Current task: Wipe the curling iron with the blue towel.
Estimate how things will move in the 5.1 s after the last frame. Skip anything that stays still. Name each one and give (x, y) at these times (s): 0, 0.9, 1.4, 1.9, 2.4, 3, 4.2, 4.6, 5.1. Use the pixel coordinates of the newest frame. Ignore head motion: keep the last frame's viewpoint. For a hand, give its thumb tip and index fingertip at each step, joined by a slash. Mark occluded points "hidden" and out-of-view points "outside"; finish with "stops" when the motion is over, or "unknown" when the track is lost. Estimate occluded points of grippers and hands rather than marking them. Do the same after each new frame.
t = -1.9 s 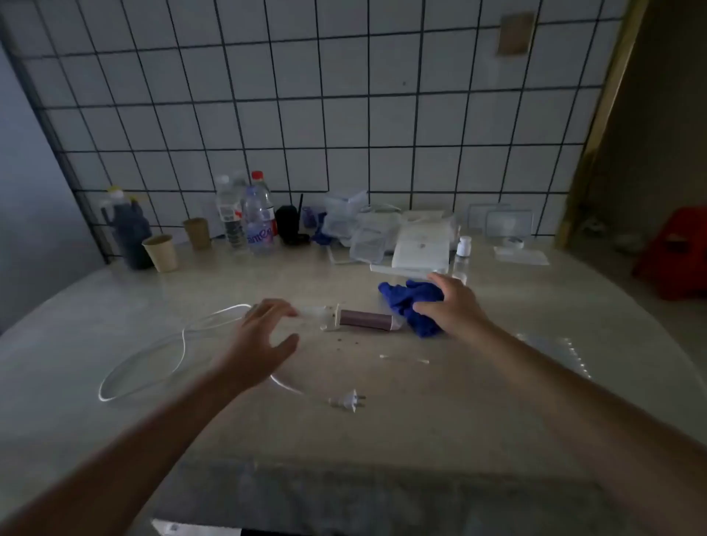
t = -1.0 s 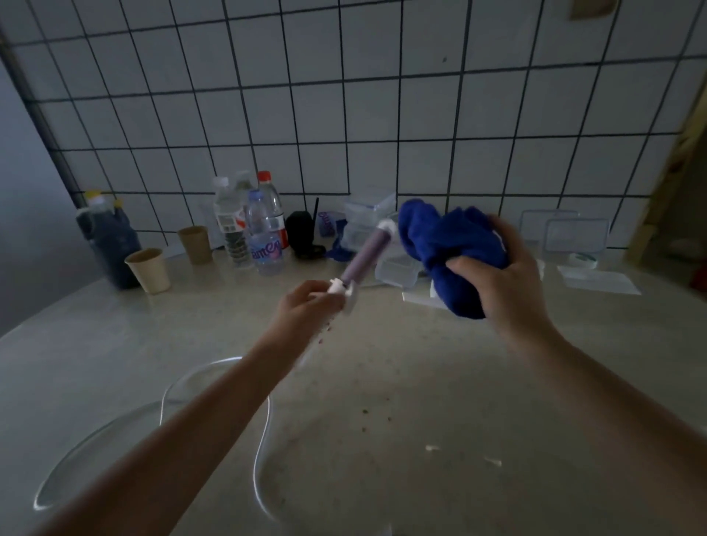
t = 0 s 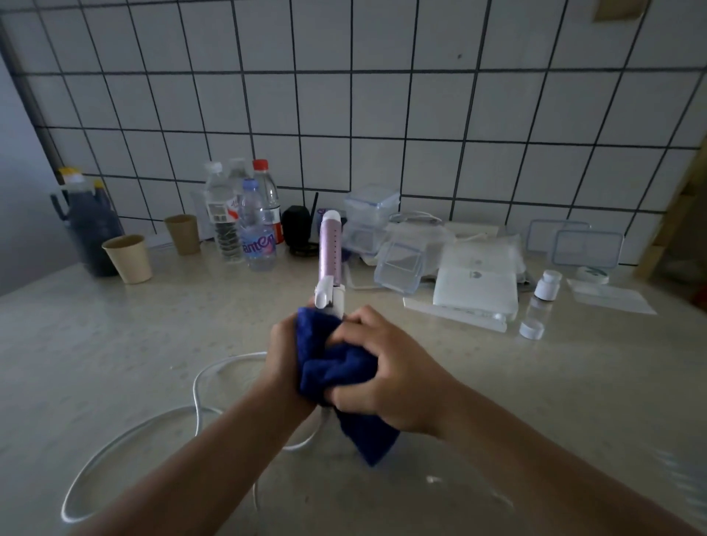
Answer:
white and pink curling iron: (329, 304) (337, 304) (343, 299) (344, 298) (343, 299) (343, 291) (330, 293) (331, 287) (336, 290)
blue towel: (345, 378) (365, 341) (375, 324) (375, 322) (375, 322) (376, 316) (347, 360) (363, 338) (368, 333)
left hand: (317, 314)/(338, 331) (331, 311)/(357, 309) (329, 309)/(351, 311) (332, 309)/(352, 302) (330, 291)/(346, 307) (330, 286)/(355, 290) (327, 293)/(338, 290) (328, 286)/(345, 279) (329, 286)/(352, 291)
right hand: (327, 395)/(321, 355) (357, 332)/(353, 306) (370, 309)/(367, 279) (368, 310)/(366, 276) (368, 311)/(366, 277) (371, 307)/(367, 274) (337, 363)/(323, 328) (355, 329)/(345, 298) (365, 320)/(355, 286)

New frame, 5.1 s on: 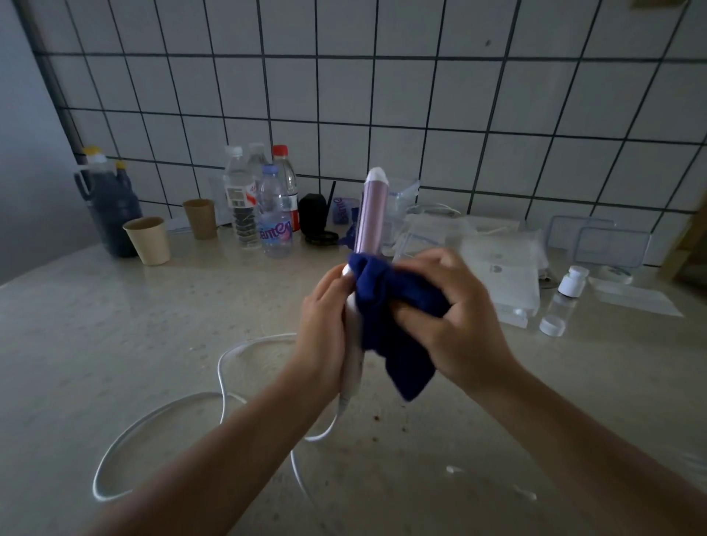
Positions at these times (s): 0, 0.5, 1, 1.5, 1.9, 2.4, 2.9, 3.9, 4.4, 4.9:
white and pink curling iron: (360, 276) (356, 271) (370, 279) (378, 280) (355, 274) (353, 263) (346, 263) (357, 277) (385, 298) (385, 297)
blue towel: (395, 320) (408, 317) (411, 301) (419, 295) (373, 336) (379, 337) (367, 348) (381, 340) (420, 299) (422, 303)
left hand: (353, 273)/(376, 278) (366, 271)/(367, 273) (374, 272)/(392, 290) (368, 273)/(395, 303) (342, 276)/(361, 289) (352, 267)/(362, 276) (337, 258)/(351, 261) (331, 260)/(362, 286) (412, 310)/(394, 319) (408, 317)/(395, 303)
right hand: (391, 308)/(384, 272) (402, 300)/(392, 264) (408, 292)/(403, 254) (419, 283)/(413, 246) (370, 323)/(360, 288) (373, 328)/(362, 289) (362, 336)/(354, 302) (376, 326)/(373, 296) (418, 287)/(412, 253) (418, 290)/(409, 257)

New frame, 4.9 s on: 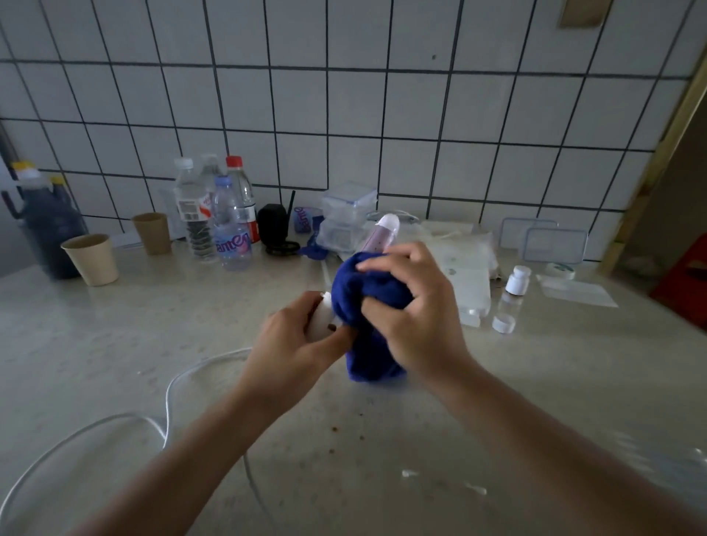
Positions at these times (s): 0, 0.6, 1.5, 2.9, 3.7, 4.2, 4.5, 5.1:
blue towel: (370, 312) (399, 287) (366, 316) (357, 318) (412, 277) (407, 281) (380, 303) (402, 284)
left hand: (358, 326)/(345, 312) (355, 326)/(353, 314) (339, 317)/(339, 302) (340, 334)/(320, 297) (358, 338)/(340, 300) (352, 333)/(351, 307) (350, 319)/(347, 297) (355, 330)/(339, 291)
right hand: (365, 299)/(355, 267) (406, 268)/(399, 236) (363, 308)/(355, 277) (357, 315)/(350, 278) (415, 263)/(409, 232) (407, 265)/(401, 231) (380, 289)/(374, 255) (402, 270)/(396, 238)

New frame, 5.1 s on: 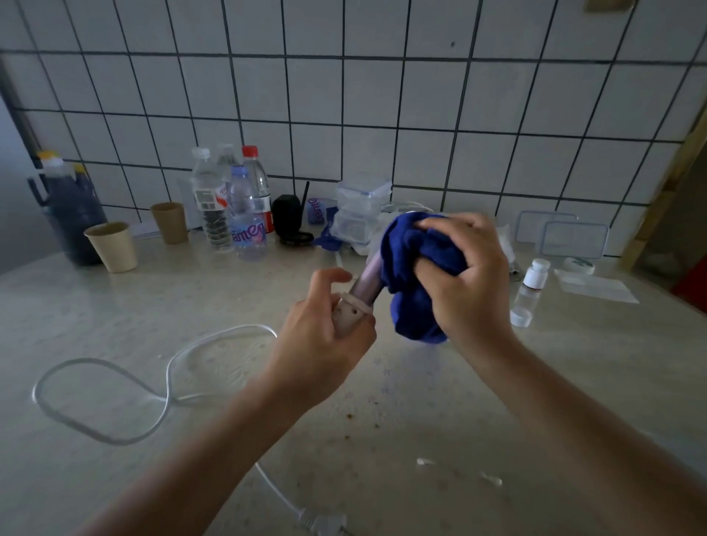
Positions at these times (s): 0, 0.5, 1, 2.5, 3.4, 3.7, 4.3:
white and pink curling iron: (352, 309) (351, 305) (351, 299) (345, 284) (368, 299) (358, 297) (354, 298)
blue towel: (420, 274) (422, 276) (419, 278) (415, 285) (442, 285) (419, 323) (415, 331)
left hand: (372, 319)/(357, 280) (367, 312)/(361, 302) (370, 307)/(347, 296) (367, 310)/(356, 293) (351, 291)/(370, 327) (343, 292)/(362, 337) (350, 291)/(354, 331)
right hand: (421, 260)/(415, 228) (422, 257)/(416, 224) (420, 259)/(416, 222) (418, 260)/(417, 230) (430, 253)/(417, 232) (394, 294)/(379, 279) (395, 301)/(373, 280)

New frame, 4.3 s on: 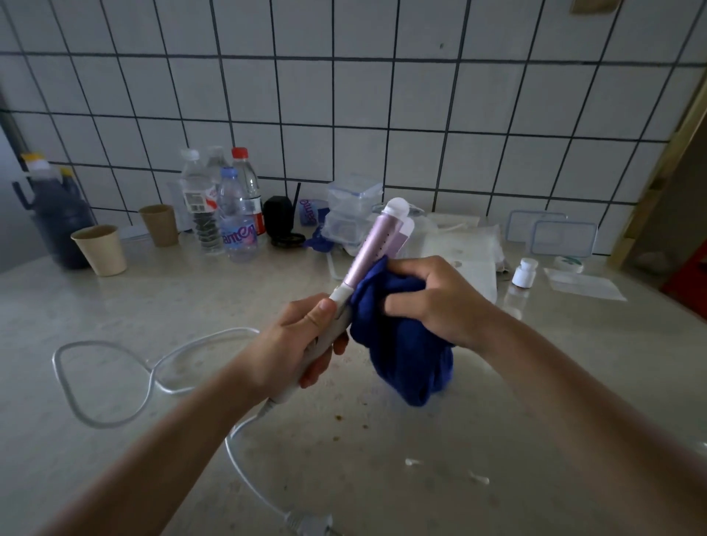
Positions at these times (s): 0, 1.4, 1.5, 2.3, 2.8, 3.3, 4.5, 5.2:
white and pink curling iron: (341, 300) (358, 303) (353, 299) (341, 290) (323, 278) (287, 263) (326, 272) (340, 296)
blue towel: (402, 332) (433, 292) (416, 310) (391, 322) (440, 260) (402, 291) (406, 290) (400, 332)
left hand: (337, 292)/(343, 332) (348, 299)/(356, 330) (343, 298)/(354, 327) (335, 289)/(343, 321) (307, 268)/(345, 293) (280, 262)/(317, 282) (299, 267)/(350, 288) (332, 296)/(341, 322)
right hand: (383, 302)/(361, 281) (427, 264)/(405, 244) (402, 285)/(382, 267) (372, 294)/(359, 272) (442, 225)/(437, 206) (395, 255)/(392, 231) (398, 255)/(395, 234) (378, 299)/(362, 283)

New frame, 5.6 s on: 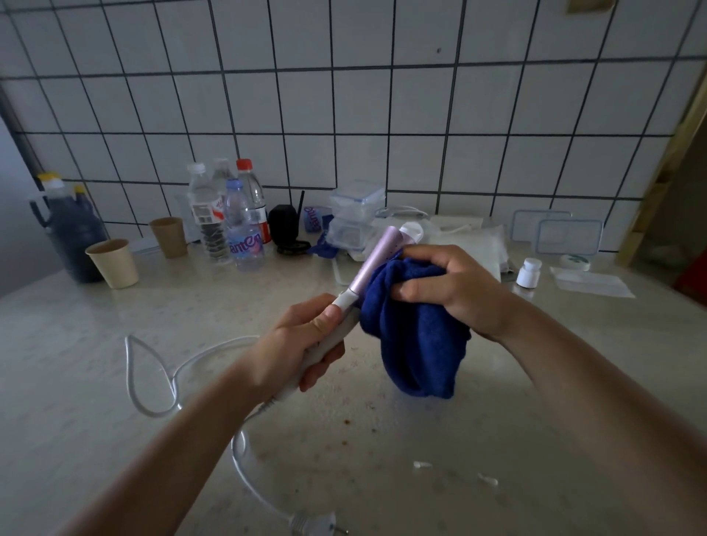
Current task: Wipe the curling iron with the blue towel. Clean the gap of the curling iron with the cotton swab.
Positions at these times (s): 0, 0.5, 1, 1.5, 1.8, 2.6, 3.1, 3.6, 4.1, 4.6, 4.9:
white and pink curling iron: (348, 302) (341, 308) (341, 308) (342, 305) (341, 310) (339, 301) (339, 301) (316, 312) (305, 366) stops
blue towel: (414, 326) (409, 350) (443, 325) (418, 345) (440, 325) (403, 333) (394, 335) (454, 284) (461, 366) (477, 371) (477, 371)
left hand: (338, 305)/(349, 326) (345, 311)/(343, 327) (345, 313)/(344, 320) (347, 311)/(348, 317) (343, 316)/(342, 324) (332, 302)/(339, 323) (334, 302)/(341, 324) (320, 317)/(315, 327) (325, 393)/(294, 366) (406, 414)/(395, 390) (460, 460)/(452, 447)
right hand: (394, 286)/(381, 273) (385, 315)/(362, 289) (424, 285)/(395, 271) (398, 307)/(374, 289) (424, 289)/(396, 270) (384, 305)/(363, 277) (378, 304)/(364, 281) (454, 253)/(450, 227) (458, 348)/(465, 344) (494, 438)/(497, 436) (478, 471)/(485, 469)

